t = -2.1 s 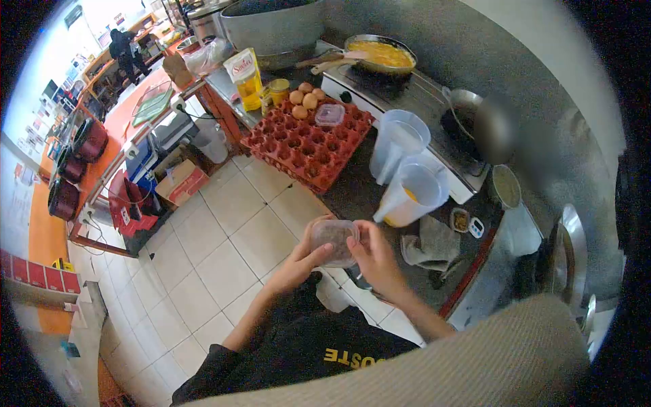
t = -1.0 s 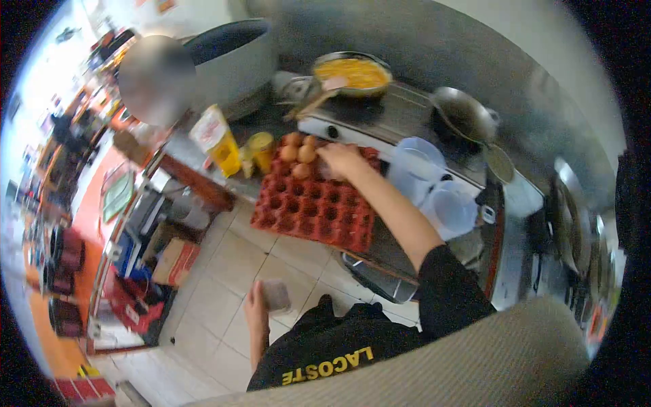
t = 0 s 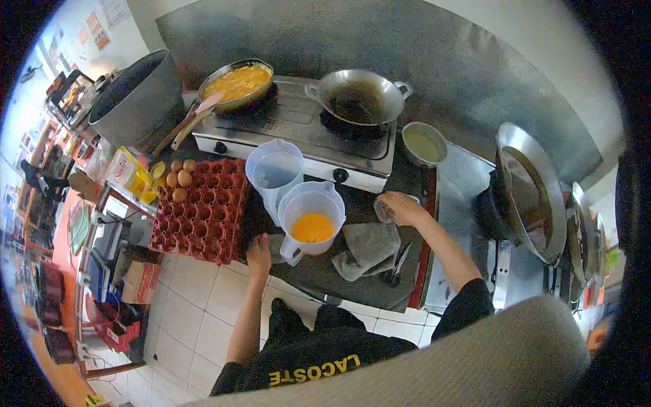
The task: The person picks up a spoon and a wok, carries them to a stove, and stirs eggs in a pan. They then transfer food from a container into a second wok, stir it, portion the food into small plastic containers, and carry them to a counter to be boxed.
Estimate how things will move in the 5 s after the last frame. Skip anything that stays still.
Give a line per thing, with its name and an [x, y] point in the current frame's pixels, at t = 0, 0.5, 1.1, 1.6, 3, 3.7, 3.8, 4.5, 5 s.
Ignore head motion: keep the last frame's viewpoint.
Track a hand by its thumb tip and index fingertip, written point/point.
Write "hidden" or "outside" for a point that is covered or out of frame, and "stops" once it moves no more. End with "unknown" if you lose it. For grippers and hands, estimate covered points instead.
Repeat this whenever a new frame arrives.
small clear plastic container of food: [386, 212] [389, 208] [248, 281] [220, 283] [267, 242] [267, 242] [267, 242] hidden hidden
clear square plastic lid: [384, 209] [388, 206] [246, 273] [222, 279] [267, 241] [267, 241] [267, 241] hidden hidden
pink spatula with wooden handle: [190, 119] [190, 119] [190, 119] [190, 119] [190, 119] [193, 115] [199, 113] [235, 57] [267, 64]
black stove knob: [220, 149] [220, 149] [220, 149] [220, 149] [227, 152] [218, 148] [216, 147] [206, 143] [206, 143]
left hand: [265, 237]/[264, 240] [258, 269]/[254, 263] [235, 275]/[246, 264] [203, 267]/[214, 262] [224, 149]/[218, 146] [220, 170]/[224, 156] [190, 195]/[201, 188] [189, 134]/[185, 121] [185, 135]/[184, 119]
right hand: [396, 218]/[380, 198] [391, 221]/[391, 190] [243, 269]/[253, 248] [220, 269]/[229, 273] [245, 277]/[257, 279] [167, 129]/[180, 112] [175, 134]/[185, 120] [238, 50]/[241, 49] [273, 54]/[278, 50]

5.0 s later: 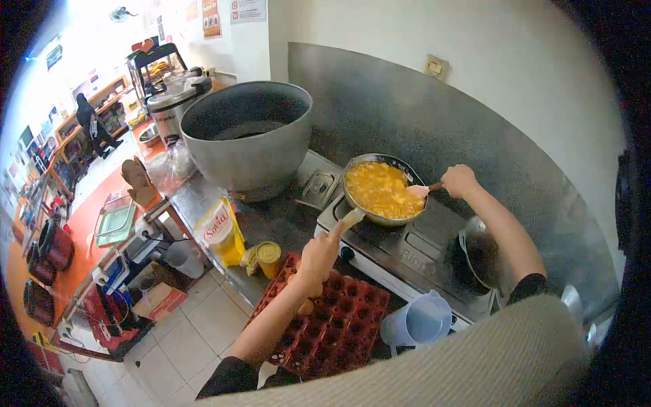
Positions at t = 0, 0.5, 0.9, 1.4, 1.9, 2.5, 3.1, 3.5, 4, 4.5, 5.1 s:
pink spatula with wooden handle: [430, 188] [421, 212] [398, 187] [382, 208] [423, 194] [408, 192] [380, 200] [407, 191] [409, 183] [398, 196] [416, 194]
right hand: [448, 189]/[451, 184] [434, 211]/[441, 211] [407, 187]/[416, 188] [398, 218]/[396, 214] [438, 202]/[440, 203] [416, 199]/[415, 198] [394, 211]/[397, 208] [422, 197]/[425, 199] [421, 188]/[421, 187] [422, 204]/[419, 199] [433, 203]/[435, 201]

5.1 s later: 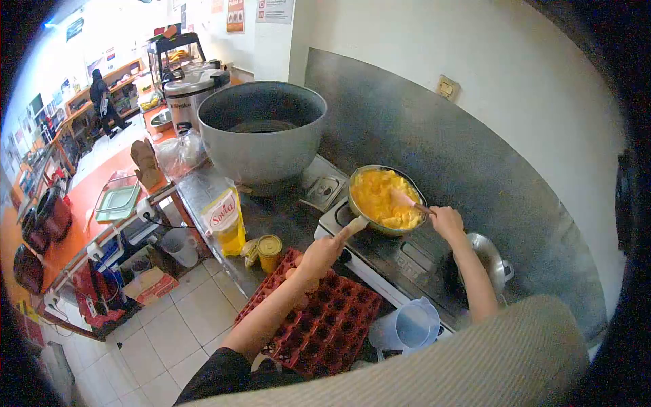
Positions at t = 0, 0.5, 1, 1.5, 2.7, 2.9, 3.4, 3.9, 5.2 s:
small clear lidded plastic container: hidden hidden hidden hidden [354, 377] [354, 377] [361, 382] outside hidden
small clear plastic container of food: hidden hidden hidden hidden [357, 376] [357, 376] [365, 377] outside hidden
clear square plastic lid: hidden hidden hidden hidden [358, 375] [358, 375] [366, 376] outside hidden
pink spatula with wooden handle: [416, 206] [424, 225] [384, 204] [409, 210] [360, 236] [360, 236] [360, 236] hidden hidden
left hand: [341, 246]/[348, 227] [349, 250]/[355, 231] [352, 253]/[363, 228] [356, 257]/[354, 234] [190, 318]/[196, 319] [216, 372]/[218, 378] outside outside unknown
right hand: [431, 215]/[433, 213] [434, 231]/[437, 233] [395, 214]/[401, 219] [415, 214]/[419, 221] [385, 341]/[383, 347] [357, 387]/[376, 386] [349, 378]/[375, 378] outside unknown

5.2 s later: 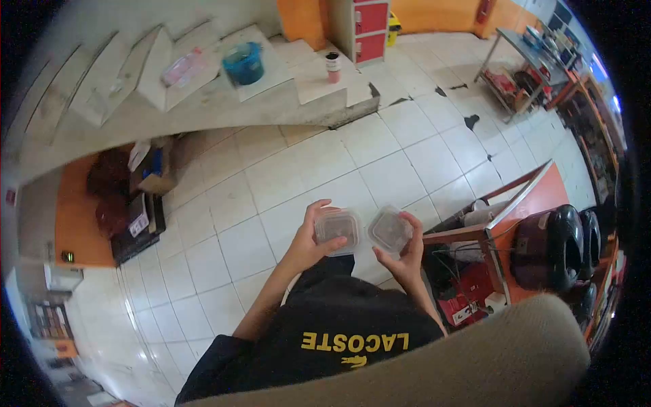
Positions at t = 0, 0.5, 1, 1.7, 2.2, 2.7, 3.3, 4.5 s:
small clear lidded plastic container: [391, 231] [454, 100] [501, 62] [578, 135] [602, 151] [613, 191] hidden hidden
small clear plastic container of food: [337, 231] [425, 87] [473, 58] [574, 107] [593, 132] [616, 177] hidden hidden
clear square plastic lid: [337, 230] [425, 87] [473, 57] [574, 107] [593, 132] [616, 177] hidden hidden
left hand: [344, 236]/[337, 212] [418, 84]/[424, 95] [463, 52]/[465, 61] [571, 108]/[570, 113] [591, 134]/[589, 136] [613, 178]/[613, 181] unknown
right hand: [374, 252]/[401, 214] [443, 115]/[460, 111] [495, 69]/[500, 70] [571, 134]/[575, 145] [598, 149]/[599, 157] [609, 190]/[610, 199] unknown

